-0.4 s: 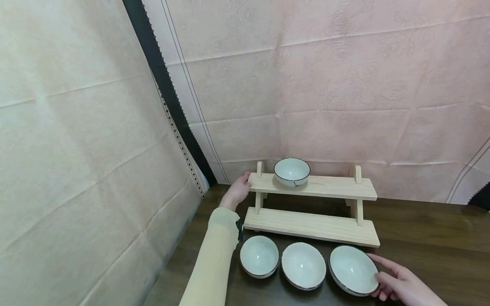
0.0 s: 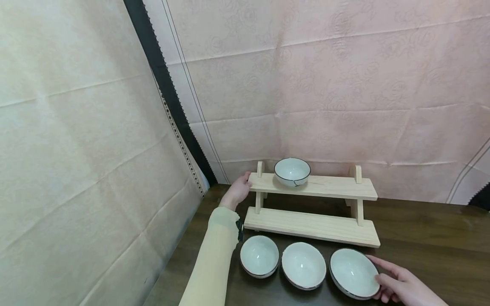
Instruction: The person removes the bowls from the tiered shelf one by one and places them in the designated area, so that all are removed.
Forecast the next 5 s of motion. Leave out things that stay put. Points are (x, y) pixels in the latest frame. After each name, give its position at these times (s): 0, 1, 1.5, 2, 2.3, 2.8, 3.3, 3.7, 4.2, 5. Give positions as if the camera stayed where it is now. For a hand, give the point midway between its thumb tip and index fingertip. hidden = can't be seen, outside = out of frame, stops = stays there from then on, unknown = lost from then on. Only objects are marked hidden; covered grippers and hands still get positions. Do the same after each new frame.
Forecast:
right hand: (369, 268) (369, 270) (370, 269) (374, 255) (374, 236) (338, 213) (319, 188) (315, 174) (306, 169) (304, 170)

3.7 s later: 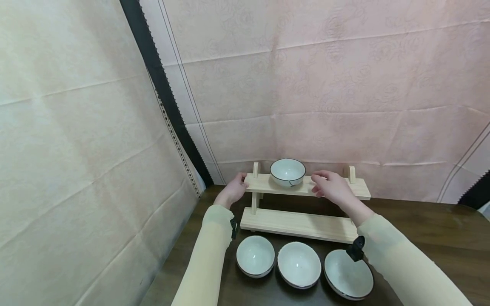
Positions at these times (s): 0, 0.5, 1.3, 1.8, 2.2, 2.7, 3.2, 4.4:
smaller white bowl with dark rim: (288, 173) (288, 173) (288, 173) (290, 173) (291, 175) (300, 179) (312, 194) hidden
right hand: (310, 174) (301, 169) (299, 170) (303, 172) (305, 175) (311, 181) (325, 195) unknown

